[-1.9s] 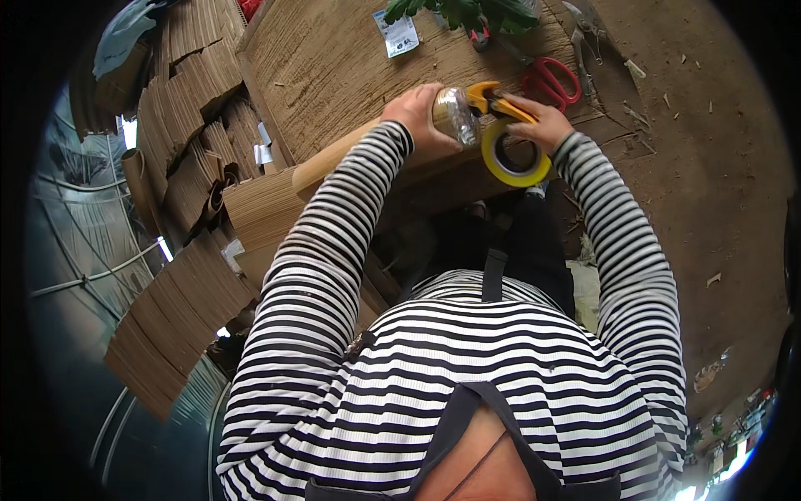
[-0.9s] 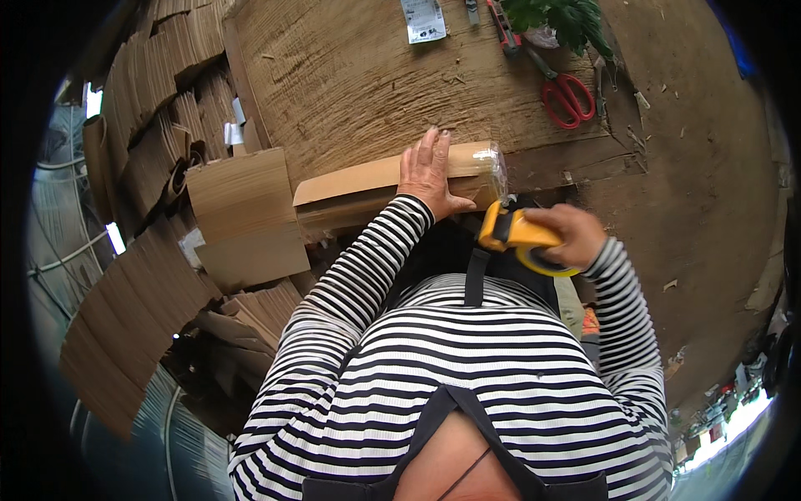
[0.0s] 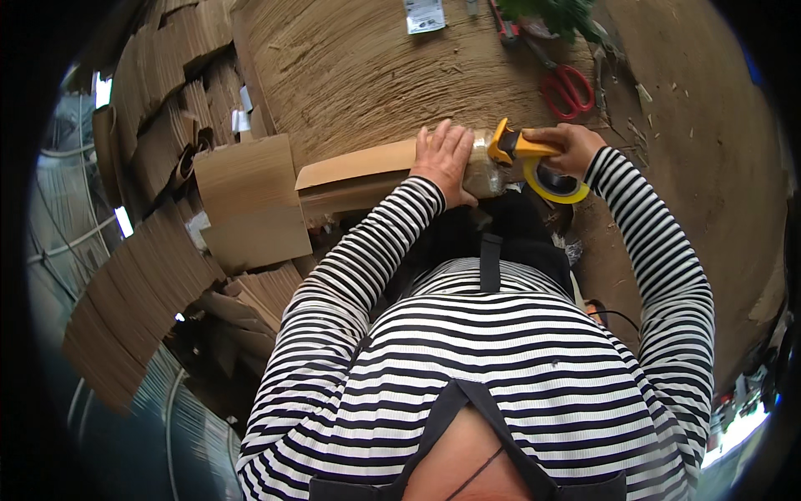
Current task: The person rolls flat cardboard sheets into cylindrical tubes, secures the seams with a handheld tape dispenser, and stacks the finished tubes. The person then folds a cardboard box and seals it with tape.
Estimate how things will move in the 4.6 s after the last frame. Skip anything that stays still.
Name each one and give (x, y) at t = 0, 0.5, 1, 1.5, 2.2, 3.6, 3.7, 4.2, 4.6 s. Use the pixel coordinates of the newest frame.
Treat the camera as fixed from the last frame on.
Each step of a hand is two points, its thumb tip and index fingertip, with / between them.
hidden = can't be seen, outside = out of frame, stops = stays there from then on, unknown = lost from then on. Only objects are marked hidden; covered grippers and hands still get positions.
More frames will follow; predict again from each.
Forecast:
rolled cardboard tube: (393, 174) (398, 159) (395, 151) (407, 151) (388, 144) (421, 151) (430, 152) (414, 157) (410, 164)
yellow tape dispenser: (538, 160) (532, 246) (476, 226) (495, 196) (478, 121) (429, 139) (437, 134) stops
left hand: (472, 200)/(468, 131) (473, 170)/(466, 107) (474, 159)/(472, 105) (476, 133)/(467, 100) (398, 137)/(382, 87) (403, 88)/(410, 94) (412, 85)/(417, 89) (398, 108)/(401, 93) (422, 137)/(415, 93)
right hand: (546, 161)/(526, 134) (541, 248)/(544, 216) (472, 221)/(474, 192) (498, 202)/(525, 193) (476, 132)/(518, 111) (461, 169)/(432, 124) (467, 166)/(439, 118) (464, 171)/(440, 121) (463, 173)/(440, 128)

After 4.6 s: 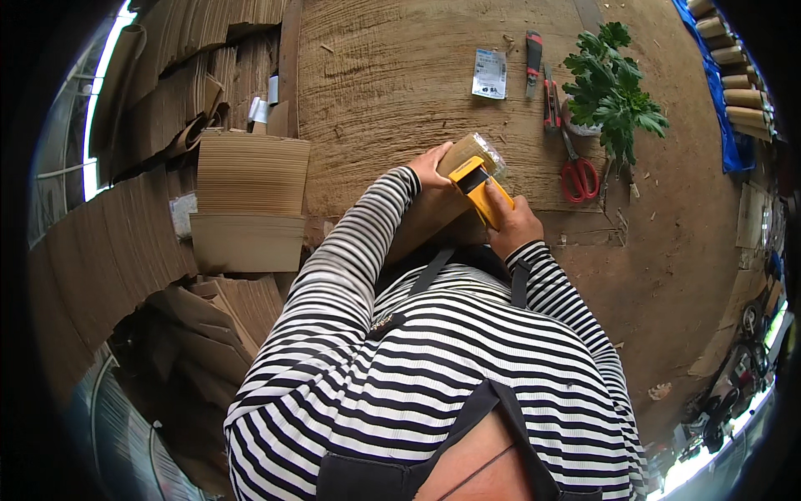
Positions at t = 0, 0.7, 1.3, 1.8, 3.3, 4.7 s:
rolled cardboard tube: (432, 208) (409, 194) (404, 176) (388, 156) (352, 124) (381, 114)
yellow tape dispenser: (481, 192) (501, 220) (467, 169) (479, 187) (448, 144) (537, 184)
left hand: (452, 186)/(453, 145) (461, 193)/(434, 141) (418, 150)/(402, 116) (429, 156)/(402, 105) (368, 93)/(354, 73) (341, 125)/(316, 95)
right hand: (493, 228)/(488, 187) (514, 254)/(511, 217) (481, 200)/(474, 166) (494, 220)/(486, 183) (453, 143)/(449, 126) (549, 198)/(567, 149)

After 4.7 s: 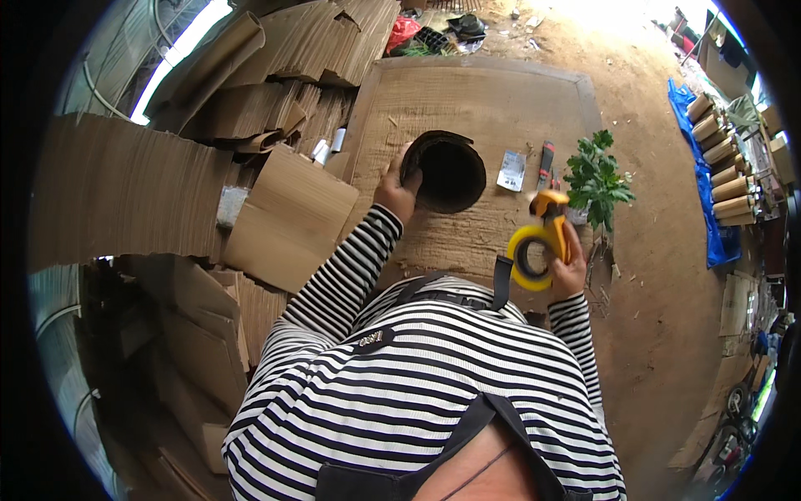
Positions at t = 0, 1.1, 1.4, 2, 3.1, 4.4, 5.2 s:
rolled cardboard tube: (444, 173) (472, 237) (469, 247) (459, 246) (463, 220) (382, 258) (375, 274)
yellow tape dispenser: (539, 244) (533, 222) (521, 220) (520, 246) (543, 270) (401, 258) (422, 278)
left hand: (416, 171)/(405, 145) (457, 229)/(472, 215) (482, 194)/(485, 184) (412, 264)/(407, 254) (457, 279)/(466, 275) (361, 308)/(354, 275) (376, 335)/(359, 320)
right hand: (548, 254)/(563, 220) (546, 255)/(554, 212) (545, 258)/(538, 213) (546, 267)/(528, 229) (547, 285)/(534, 248) (409, 255)/(378, 242) (422, 278)/(404, 274)

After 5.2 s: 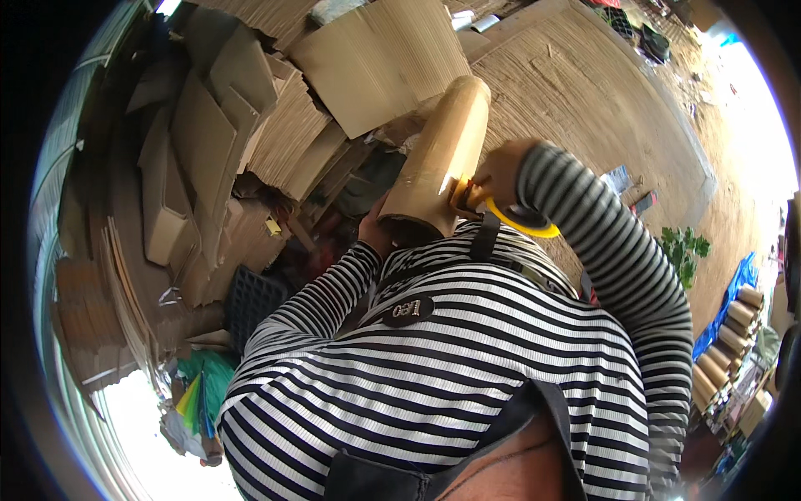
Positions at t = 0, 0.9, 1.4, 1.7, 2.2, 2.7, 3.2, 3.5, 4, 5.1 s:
rolled cardboard tube: (438, 160) (412, 128) (449, 32) (495, 31) (560, 40) (704, 121) (721, 167) stops
yellow tape dispenser: (501, 209) (566, 206) (556, 240) (554, 258) stops
leafy plant in wrapped pot: (681, 254) (681, 254) (681, 254) (681, 254) (681, 254) (681, 254) (681, 254) (681, 254) (661, 262) (670, 266)
left hand: (395, 217)/(390, 191) (368, 160)/(374, 166) outside (485, 32)/(480, 5) (583, 17)/(584, 5) (710, 100)/(711, 87) (736, 145)/(747, 144) (733, 141)/(753, 145) (622, 136)/(648, 129) (422, 176)/(417, 166)
right hand: (495, 206)/(476, 187) (567, 208)/(582, 182) (552, 249)/(555, 247) (547, 274)/(565, 276) (523, 300)/(532, 300) (517, 302)/(520, 302) (529, 297)/(525, 295) (554, 294)/(552, 293) (622, 276)/(628, 277) (646, 288)/(638, 277)

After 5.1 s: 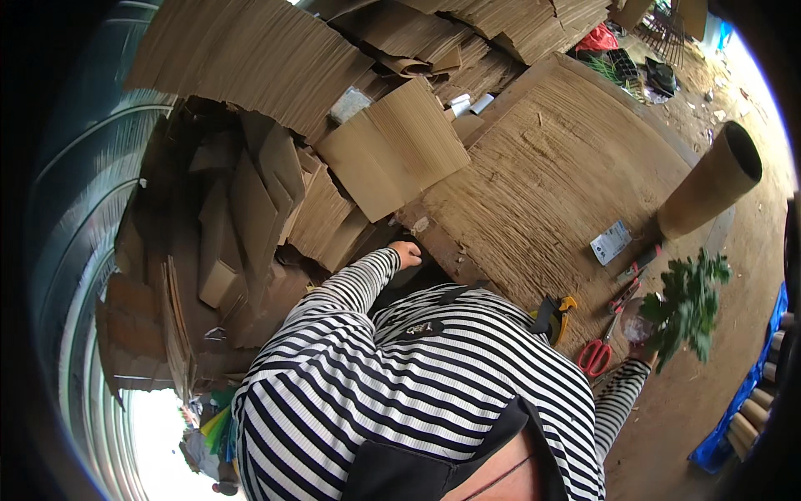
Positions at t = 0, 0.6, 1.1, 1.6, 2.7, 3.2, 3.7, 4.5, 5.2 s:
leafy plant in wrapped pot: (672, 308) (609, 315) (611, 336) (594, 358) (625, 327) (526, 225) (489, 245) (479, 242) (475, 240)
curled corrugated cardboard sheet: outside outside outside outside (496, 139) (495, 211) (489, 220) (491, 224) (486, 227)
left hand: (420, 261)/(417, 252) (432, 183)/(427, 169) (450, 135)/(453, 134) (405, 2)/(411, 8) (479, 182)/(478, 180) (474, 256)/(473, 252) (481, 276)/(483, 271) (495, 300)/(500, 296) (494, 290)/(497, 291)
right hand: (658, 338)/(650, 328) (598, 351)/(588, 340) (599, 320)/(590, 313) (599, 361)/(593, 350) (598, 370)/(598, 357) (558, 265)/(557, 266) (528, 279)/(557, 288) (520, 279)/(549, 279) (510, 271)/(541, 270)

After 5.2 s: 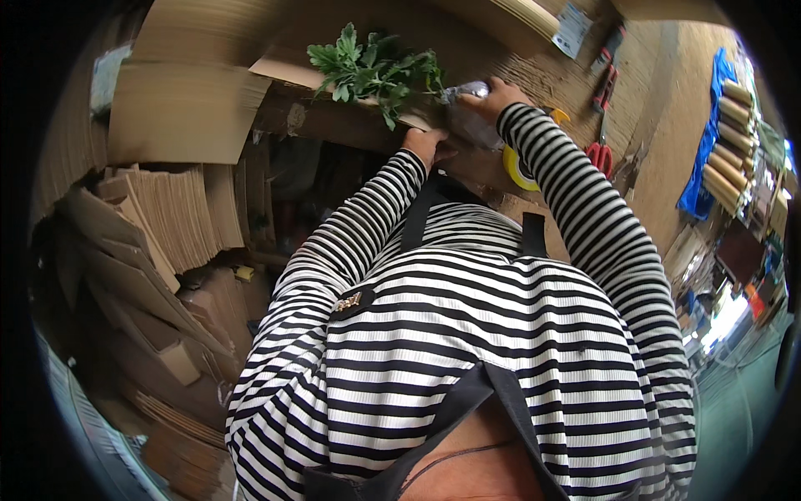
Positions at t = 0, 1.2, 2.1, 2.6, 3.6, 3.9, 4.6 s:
leafy plant in wrapped pot: (407, 85) (416, 50) (431, 42) (413, 60) (417, 60) (413, 77) hidden
curled corrugated cardboard sheet: (400, 56) (425, 26) (422, 21) (417, 22) (425, 21) (419, 43) (415, 27)
left hand: (446, 129)/(448, 127) (466, 112)/(484, 77) (460, 96)/(483, 70) (452, 120)/(470, 96) (451, 122)/(462, 114) (453, 139)/(464, 128) (476, 82)/(469, 59)
right hand: (459, 98)/(492, 80) (479, 118)/(491, 68) (526, 127)/(551, 101) (478, 118)/(501, 74) (486, 117)/(501, 78) (483, 133)/(487, 100) (468, 125)/(507, 78)

